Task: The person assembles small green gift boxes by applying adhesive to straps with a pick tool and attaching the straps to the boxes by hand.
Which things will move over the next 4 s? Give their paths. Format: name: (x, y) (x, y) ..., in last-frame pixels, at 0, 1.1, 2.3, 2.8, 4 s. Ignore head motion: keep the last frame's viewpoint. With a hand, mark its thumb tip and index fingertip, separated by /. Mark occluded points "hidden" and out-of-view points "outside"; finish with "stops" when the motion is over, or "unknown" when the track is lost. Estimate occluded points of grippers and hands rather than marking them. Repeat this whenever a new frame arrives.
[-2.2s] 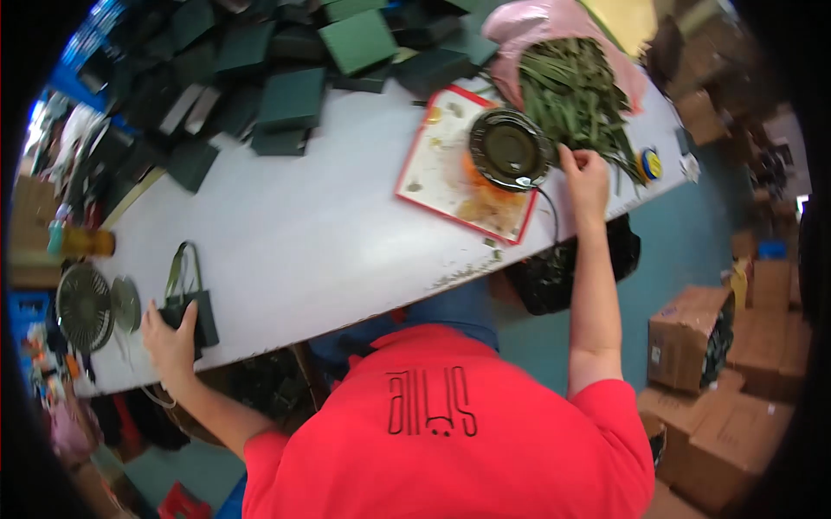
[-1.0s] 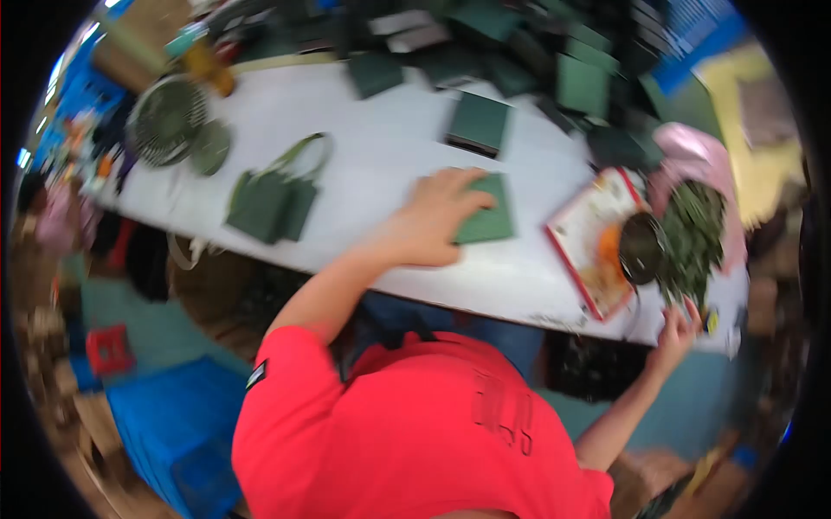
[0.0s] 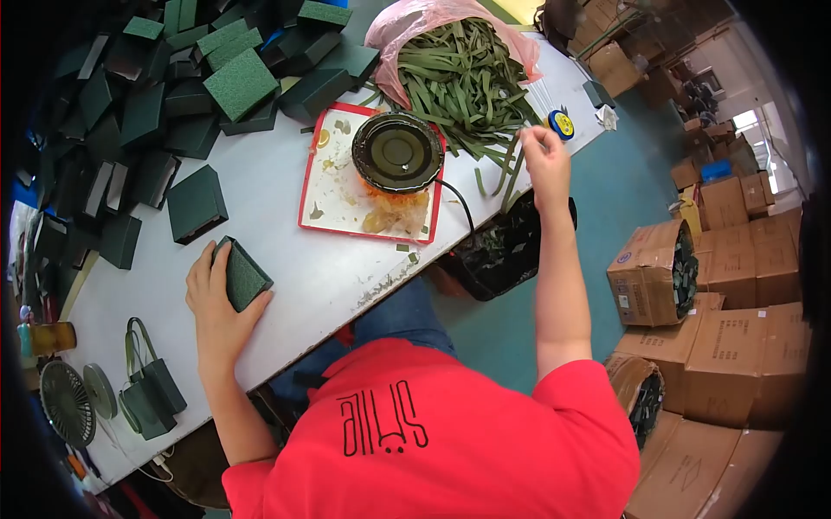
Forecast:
olive green ribbon strap: hidden hidden hidden (512, 113) (427, 190)
left hand: (258, 297)/(225, 245) (262, 294)/(223, 245) (278, 301)/(241, 241) (278, 303)/(240, 242) unknown
right hand: (524, 130)/(521, 134) (516, 71)/(509, 77) (539, 161)/(539, 160) (510, 85)/(509, 83) (426, 186)/(426, 193)

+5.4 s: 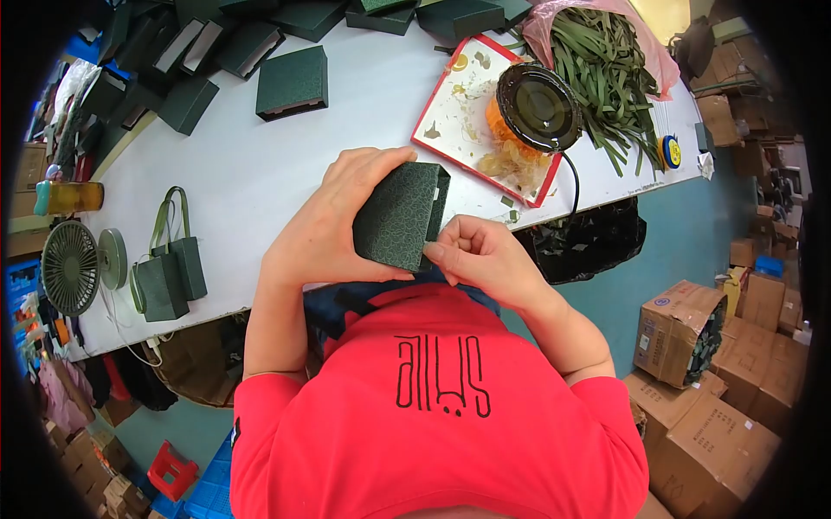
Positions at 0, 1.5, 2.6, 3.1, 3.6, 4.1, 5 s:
green gift box: (400, 217) (361, 211) (392, 214) (394, 218) (403, 232) (413, 247) (415, 241)
olive green ribbon strap: (432, 249) (473, 224) (481, 213) (461, 257) (465, 284) (452, 280) (456, 280)
left hand: (397, 270)/(412, 154) (375, 263)/(355, 159) (395, 264)/(394, 162) (398, 272)/(400, 162) unknown
right hand: (428, 251)/(442, 259) (556, 204)/(542, 192) (554, 153)/(546, 164) (523, 197)/(519, 203) (453, 215)/(462, 233) (443, 226)/(461, 243) (451, 221)/(455, 225)

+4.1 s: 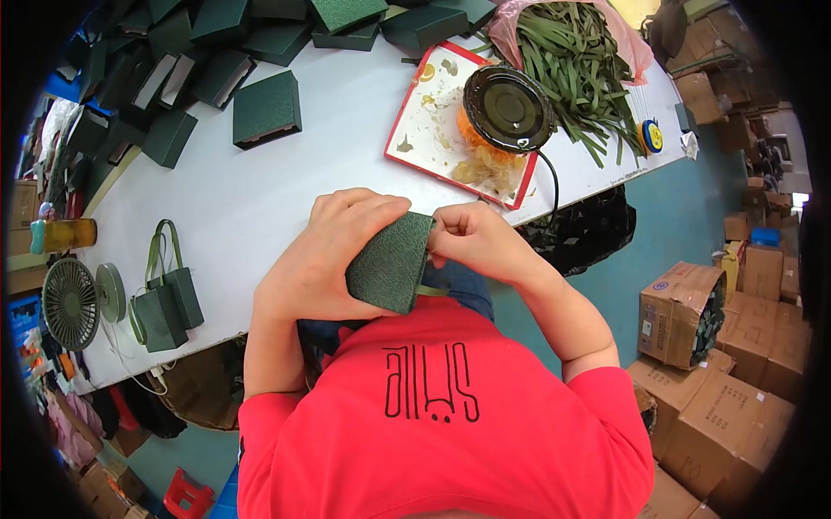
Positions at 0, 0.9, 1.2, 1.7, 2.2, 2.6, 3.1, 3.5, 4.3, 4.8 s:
green gift box: (390, 263) (392, 257) (352, 214) (308, 205) (268, 192) (322, 205) (403, 294) (395, 300) (372, 248) (335, 223)
olive green ribbon strap: (434, 291) (438, 290) (444, 201) (318, 115) (243, 169) (311, 214) (369, 283) (365, 286) (359, 259) (334, 230)
olive green ribbon strap: hidden hidden hidden hidden (602, 106) (601, 175) (511, 245) (462, 265) (488, 211) (525, 160)
left hand: (389, 300)/(407, 208) (390, 303)/(404, 201) (362, 256)/(344, 164) (274, 200)/(263, 180) (276, 221)/(249, 236) (331, 246)/(329, 177) (371, 379)/(445, 222) (365, 376)/(444, 241) (384, 301)/(382, 190) (347, 256)/(338, 169)
right hand: (420, 238)/(439, 253) (427, 233)/(433, 236) (551, 164)/(546, 163) (559, 96)/(564, 89) (594, 106)/(599, 111) (601, 168)/(607, 148) (516, 279)/(500, 234) (477, 309)/(451, 255) (499, 209)/(495, 203) (532, 156)/(523, 164)

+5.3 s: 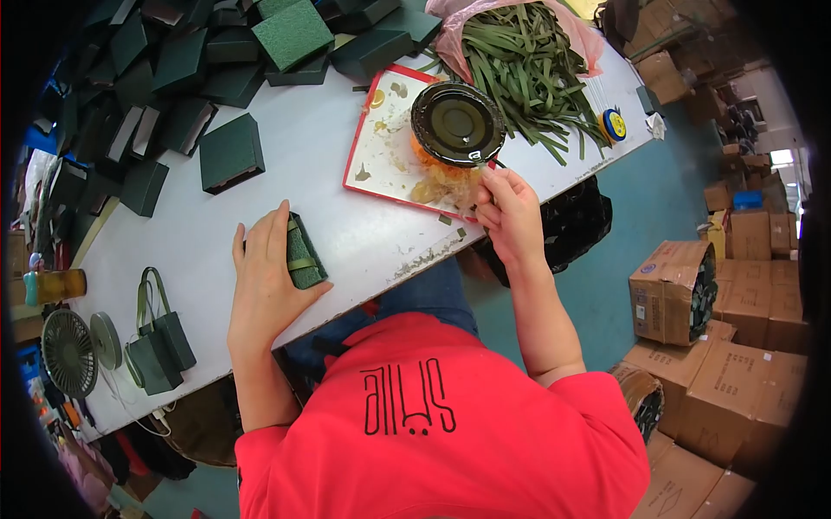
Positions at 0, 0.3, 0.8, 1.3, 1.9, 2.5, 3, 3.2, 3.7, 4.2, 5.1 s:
green gift box: (303, 253) (320, 258) (343, 274) (351, 280) (337, 252) (299, 268) (319, 266) (339, 264) (364, 269) (365, 270) (372, 291)
olive green ribbon strap: (300, 263) (311, 277) (333, 289) (343, 293) (330, 275) (287, 290) (309, 287) (328, 286) (355, 290) (356, 290) (357, 311)
olive green ribbon strap: (478, 179) (425, 239) (372, 293) (374, 299) (376, 271) (396, 257) (414, 242) (421, 240) (430, 248) (430, 249) (409, 313)
left hand: (318, 287)/(288, 204) (342, 300)/(320, 204) (358, 318)/(351, 217) (360, 315)/(358, 223) (360, 293)/(334, 194) (326, 309)/(287, 217) (337, 310)/(312, 214) (354, 309)/(335, 213) (375, 313)/(366, 216) (375, 314)/(367, 218) (377, 336)/(381, 233)
right hand: (488, 170)/(484, 179) (429, 246)/(427, 250) (367, 296)/(383, 305) (363, 297)/(384, 310) (398, 305)/(393, 324) (485, 218)/(465, 205) (495, 186)/(482, 186) (495, 174)/(486, 179) (490, 168)/(487, 176) (486, 162)/(483, 174) (400, 263)/(414, 269)

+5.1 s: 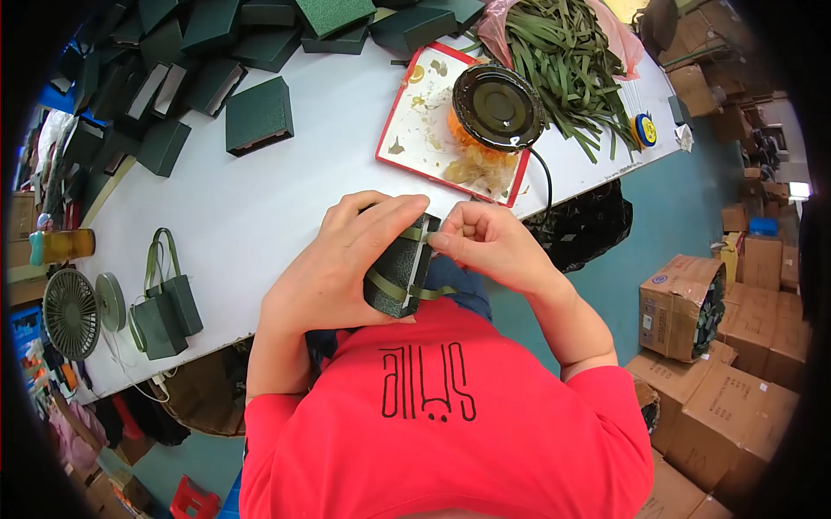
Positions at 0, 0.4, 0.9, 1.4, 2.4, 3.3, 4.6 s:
green gift box: (401, 266) (401, 277) (392, 261) (390, 261) (386, 256) (146, 348) (146, 348)
olive green ribbon strap: (384, 285) (393, 293) (380, 279) (380, 279) (376, 277) hidden (146, 299)
olive green ribbon strap: (436, 292) (437, 289) (428, 284) (429, 265) (431, 258) hidden hidden
left hand: (400, 314)/(419, 205) (397, 301)/(432, 222) (391, 294)/(414, 205) (390, 296)/(412, 207) (389, 296)/(405, 203) (143, 303)/(97, 306) (432, 303)/(428, 296)
right hand: (433, 240)/(445, 247) (424, 246)/(440, 255) (446, 220)/(430, 216) (454, 223)/(453, 218) (459, 196)/(442, 189) (429, 251)/(442, 242) (475, 238)/(453, 247)

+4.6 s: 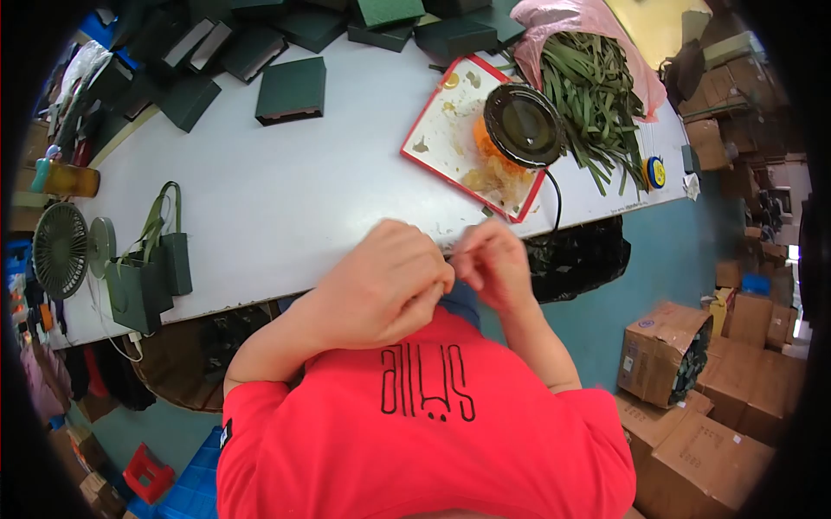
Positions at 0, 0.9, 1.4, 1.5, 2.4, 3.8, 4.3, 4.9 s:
green gift box: (291, 91) (311, 116) (326, 165) (334, 165) (344, 182) (344, 184) (381, 222) (393, 239)
olive green ribbon strap: hidden hidden (568, 147) (564, 147) (537, 213) (520, 193) (416, 250) (407, 267)
left hand: (438, 295)/(437, 286) (326, 132)/(291, 93) (323, 204)/(314, 116) (341, 204)/(330, 116) (356, 218)/(340, 132) (355, 221)/(339, 136) (382, 277)/(398, 166) (389, 284)/(416, 183)
right hand: (488, 241)/(464, 247) (631, 201)/(637, 198) (568, 147)/(571, 151) (563, 148)/(568, 153) (558, 214)/(550, 201) (537, 172)/(532, 182) (422, 254)/(425, 261) (399, 267)/(416, 277)

